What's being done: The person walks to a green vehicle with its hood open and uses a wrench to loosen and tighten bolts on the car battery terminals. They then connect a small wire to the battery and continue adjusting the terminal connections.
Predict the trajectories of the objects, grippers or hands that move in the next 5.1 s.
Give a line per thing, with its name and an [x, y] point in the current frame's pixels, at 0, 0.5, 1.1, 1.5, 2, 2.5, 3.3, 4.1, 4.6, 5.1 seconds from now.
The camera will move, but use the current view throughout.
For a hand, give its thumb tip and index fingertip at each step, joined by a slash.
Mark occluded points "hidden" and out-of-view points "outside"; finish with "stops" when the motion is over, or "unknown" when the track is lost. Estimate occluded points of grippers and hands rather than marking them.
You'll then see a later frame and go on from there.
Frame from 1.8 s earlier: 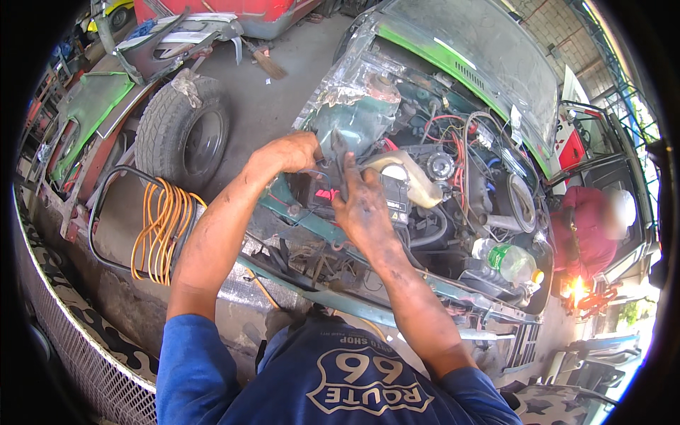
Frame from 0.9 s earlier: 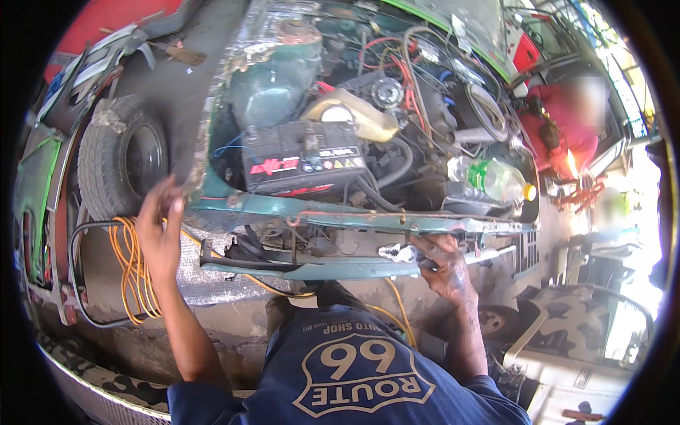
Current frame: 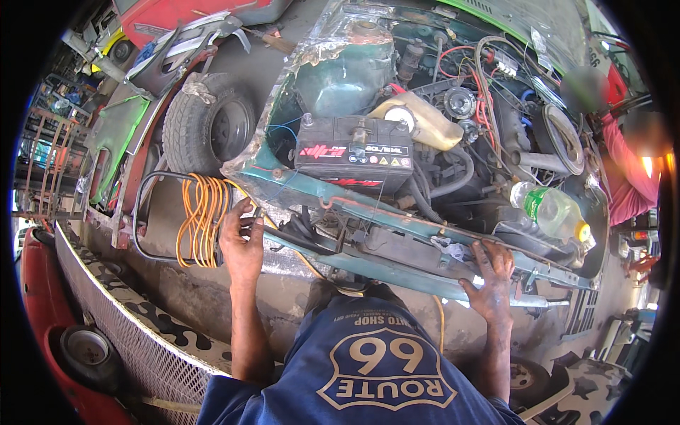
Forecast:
thin short wire: [377, 202] [377, 202] [374, 206] [371, 208] [368, 211] [373, 169] [369, 167] [369, 166] [372, 175] [363, 161]
left hand: [259, 222]/[249, 201] [279, 208]/[278, 199] [311, 228]/[328, 213] [294, 196]/[319, 187] [309, 193]/[316, 184] [337, 165]/[334, 163] [353, 174]/[354, 171] [352, 173]/[350, 171] [362, 176]/[360, 167] [344, 154]/[342, 162]
right hand: [465, 282]/[475, 244] [372, 255]/[362, 224] [396, 256]/[391, 234] [391, 264]/[391, 244] [406, 250]/[403, 235] [408, 188]/[406, 170] [378, 174]/[378, 164] [386, 170]/[384, 161] [371, 183]/[372, 178] [379, 170]/[380, 164]

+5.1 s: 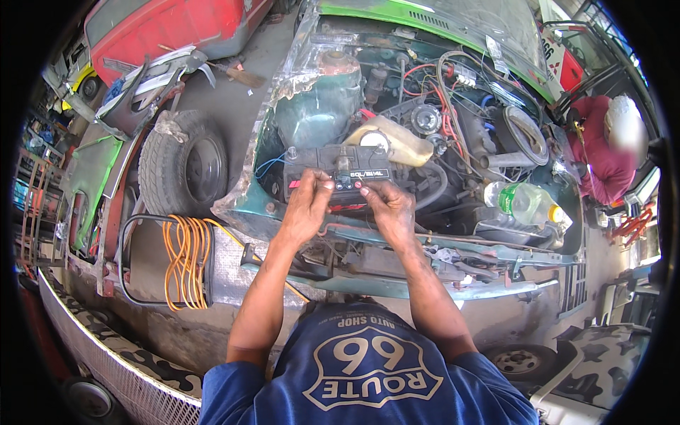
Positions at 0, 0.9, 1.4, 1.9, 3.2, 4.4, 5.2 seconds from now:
left hand: [330, 182]/[328, 190] [337, 200]/[329, 199] stops

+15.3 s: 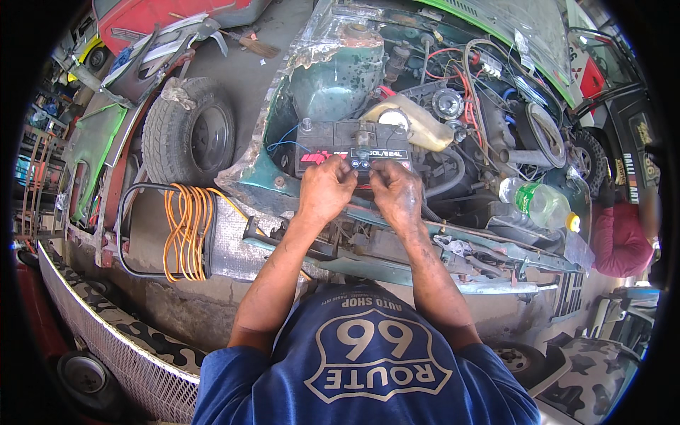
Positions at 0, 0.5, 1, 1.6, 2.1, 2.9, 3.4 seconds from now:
thin short wire: [363, 171] [362, 171] [363, 171] [363, 170] [362, 170] [360, 180] [407, 217]
left hand: [352, 174]/[344, 175] [355, 174]/[345, 176] [354, 174]/[345, 176] [355, 174]/[344, 176] [355, 173]/[344, 176] [352, 180]/[342, 178] [309, 170]/[310, 144]

